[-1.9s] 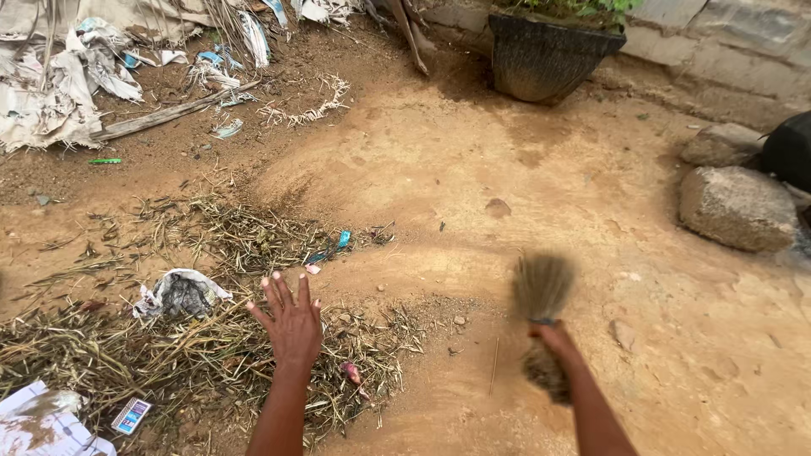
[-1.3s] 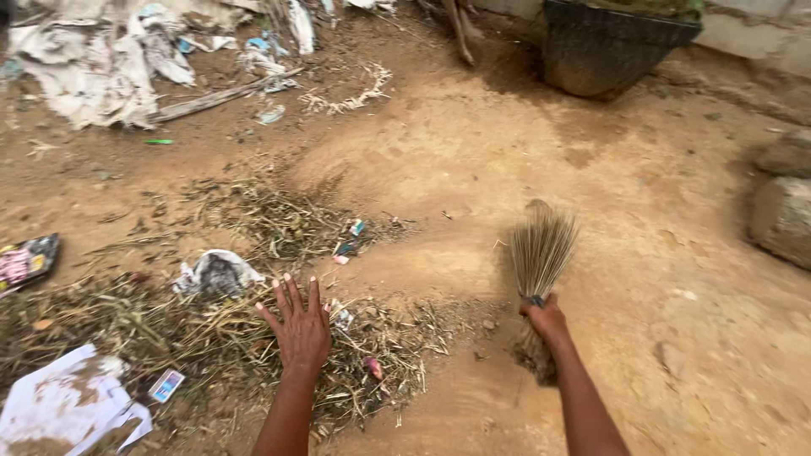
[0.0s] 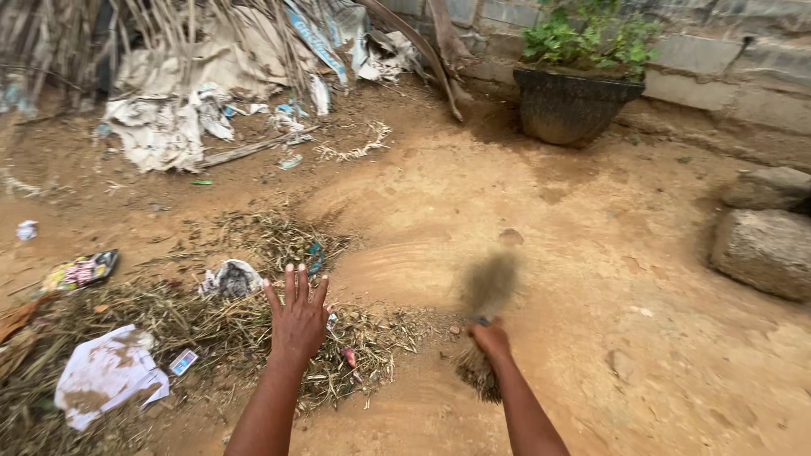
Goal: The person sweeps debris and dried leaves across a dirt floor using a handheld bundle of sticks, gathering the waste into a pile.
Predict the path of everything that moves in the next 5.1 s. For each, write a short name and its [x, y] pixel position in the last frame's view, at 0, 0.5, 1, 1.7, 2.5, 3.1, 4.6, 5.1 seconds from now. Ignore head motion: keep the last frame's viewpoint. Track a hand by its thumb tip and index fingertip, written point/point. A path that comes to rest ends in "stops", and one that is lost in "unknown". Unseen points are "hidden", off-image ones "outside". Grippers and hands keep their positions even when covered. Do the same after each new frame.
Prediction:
stick bundle broom: [484, 320] [418, 338] [476, 384] [484, 400] [389, 384] [329, 396] [360, 363] [353, 445]
pile of dried leaves and litter: [203, 329] [203, 329] [203, 329] [203, 329] [174, 341] [167, 345] [126, 326] [112, 336]
left hand: [327, 308]/[323, 277] [318, 344]/[317, 312] [309, 330]/[305, 301] [214, 340]/[213, 310] [290, 333]/[284, 302] [206, 349]/[198, 320] [220, 344]/[213, 316] [229, 347]/[223, 318]
right hand: [468, 329]/[485, 317] [411, 355]/[415, 355] [455, 403]/[486, 388] [452, 404]/[499, 401] [374, 402]/[398, 381] [300, 412]/[334, 395] [352, 388]/[370, 368] outside/[368, 453]

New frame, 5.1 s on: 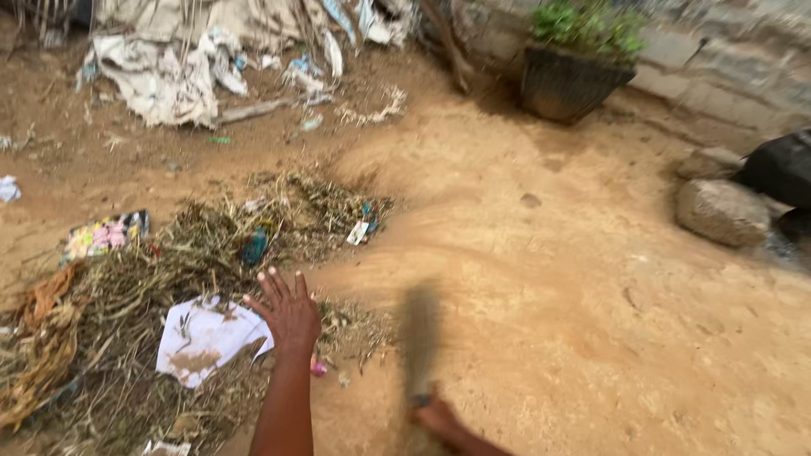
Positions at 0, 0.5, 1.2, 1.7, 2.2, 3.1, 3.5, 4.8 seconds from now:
stick bundle broom: [419, 377] [477, 350] [465, 333] [383, 329] [406, 320] [409, 293] [339, 284] [360, 275]
pile of dried leaves and litter: [177, 291] [177, 291] [177, 291] [158, 307] [148, 299] [148, 299] [167, 289] [168, 293]
left hand: [310, 298]/[297, 272] [281, 300]/[264, 274] [303, 294]/[295, 262] [352, 286]/[336, 263] [302, 304]/[288, 281] [238, 297]/[222, 272] [235, 288]/[221, 262] [324, 215]/[331, 189]
right hand: [405, 405]/[429, 383] [468, 351]/[490, 334] [448, 338]/[466, 340] [375, 354]/[391, 326] [391, 334]/[395, 328] [406, 310]/[415, 297] [349, 314]/[340, 299] [365, 296]/[364, 273]

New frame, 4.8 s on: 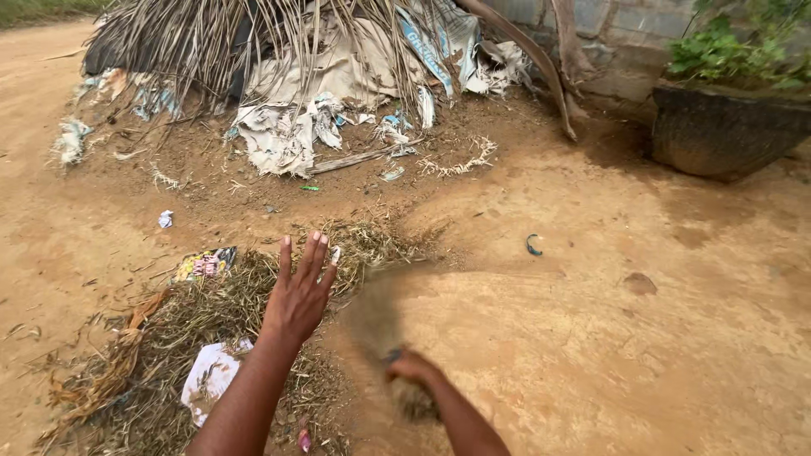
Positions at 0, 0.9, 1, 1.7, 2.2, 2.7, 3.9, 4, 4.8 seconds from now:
stick bundle broom: [390, 347] [380, 340] [379, 332] [377, 336] [483, 302] [387, 324] [545, 287] [509, 287] [480, 275]
pile of dried leaves and litter: [215, 332] [224, 318] [224, 319] [234, 308] [238, 298] [233, 292] [260, 242] stops
left hand: [315, 287]/[332, 259] [323, 284]/[321, 258] [337, 273]/[333, 247] [344, 250]/[328, 232] [354, 268]/[356, 238] [324, 267]/[324, 240] [353, 291]/[353, 264] [348, 294]/[348, 268] [335, 302]/[336, 276]
right hand: [387, 373]/[399, 344] [380, 366]/[399, 334] [382, 366]/[388, 338] [368, 361]/[393, 330] [473, 321]/[496, 293] [401, 349]/[410, 315] [524, 296]/[551, 287] [493, 297]/[503, 296] [466, 286]/[489, 269]

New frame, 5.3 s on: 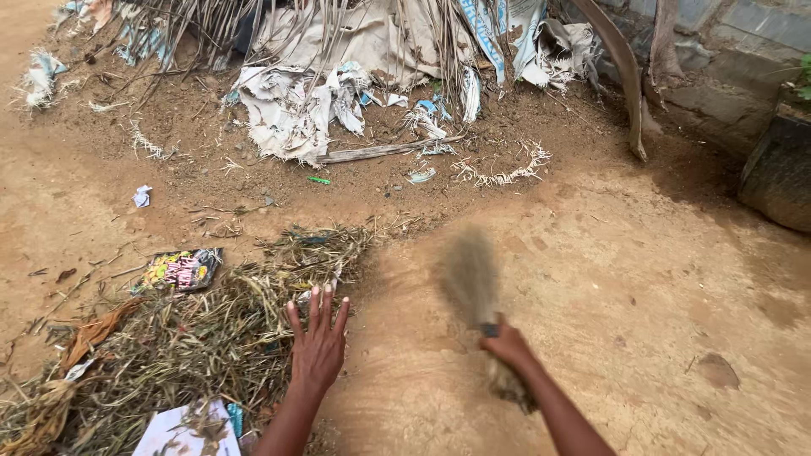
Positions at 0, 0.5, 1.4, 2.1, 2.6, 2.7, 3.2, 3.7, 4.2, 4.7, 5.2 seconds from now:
stick bundle broom: [487, 322] [354, 343] [365, 329] [419, 309] [492, 271] [502, 270] [374, 276] [399, 264] [453, 271] [373, 275] [348, 311]
pile of dried leaves and litter: [203, 348] [148, 361] [151, 343] [198, 316] [198, 316] [198, 316] [199, 308] [196, 327] [196, 327] [196, 327] [154, 345]
curved blue plastic scrap: [313, 239] [313, 239] [313, 239] [313, 239] [313, 239] [313, 239] [281, 208] [277, 221] stops
left hand: [336, 334]/[344, 299] [292, 306]/[296, 273] [264, 309]/[272, 274] [291, 321]/[292, 291] [314, 322]/[311, 291] [310, 324]/[307, 292] [300, 315]/[297, 282] [300, 327]/[295, 292] [292, 329]/[284, 297] [277, 323]/[273, 292] [244, 320]/[237, 289]
right hand: [480, 343]/[497, 312] [340, 373]/[368, 336] [352, 358]/[373, 334] [409, 332]/[429, 308] [479, 285]/[502, 268] [486, 281]/[511, 271] [380, 303]/[389, 282] [394, 289]/[404, 274] [437, 285]/[459, 269] [369, 298]/[386, 271] [356, 340]/[366, 301]

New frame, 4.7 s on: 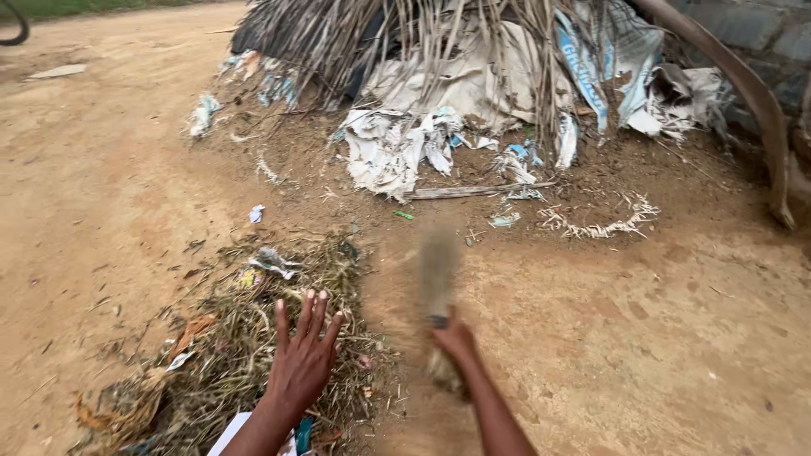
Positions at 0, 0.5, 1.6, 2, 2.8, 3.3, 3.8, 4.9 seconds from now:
stick bundle broom: [438, 312] [408, 344] [285, 329] [446, 424] outside [344, 435] outside outside
pile of dried leaves and litter: [253, 355] [237, 342] [184, 344] [195, 337] [195, 337] [187, 334] [190, 349] [190, 349]
curved blue plastic scrap: [352, 252] [352, 252] [259, 246] [279, 253] stops
left hand: [336, 344]/[337, 313] [310, 335]/[309, 304] [216, 309]/[209, 288] [297, 334]/[290, 308] [273, 327]/[267, 302] [290, 330]/[287, 311] [310, 421]/[322, 385] [215, 453]/[228, 404]
right hand: [431, 335]/[452, 310] [411, 376]/[428, 337] [263, 356]/[299, 328] [423, 437]/[450, 428] outside outside/[358, 437] outside outside/[469, 449]

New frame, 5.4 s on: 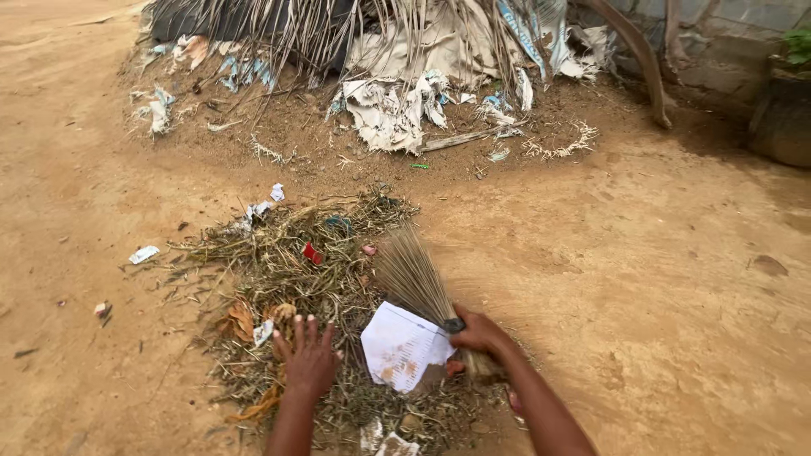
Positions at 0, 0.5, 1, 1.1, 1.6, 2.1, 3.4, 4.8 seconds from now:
stick bundle broom: [441, 310] [532, 390] [352, 344] [357, 338] [543, 383] outside [620, 433] outside
pile of dried leaves and litter: [317, 304] [312, 304] [301, 309] [293, 310] [300, 306] stops
white paper sheet: [403, 346] [392, 338] [300, 350] [299, 332] [306, 351] stops
left hand: [339, 354]/[330, 322] [327, 352]/[322, 318] [274, 364]/[281, 321] [276, 361]/[284, 319] [394, 374]/[380, 330] [396, 375]/[401, 342] [358, 388]/[378, 345] [419, 419]/[436, 384]
right hand: [454, 344]/[455, 307] [503, 390]/[508, 391] [335, 375]/[367, 342] [336, 370]/[367, 335] [523, 403]/[549, 377] outside [598, 450]/outside outside

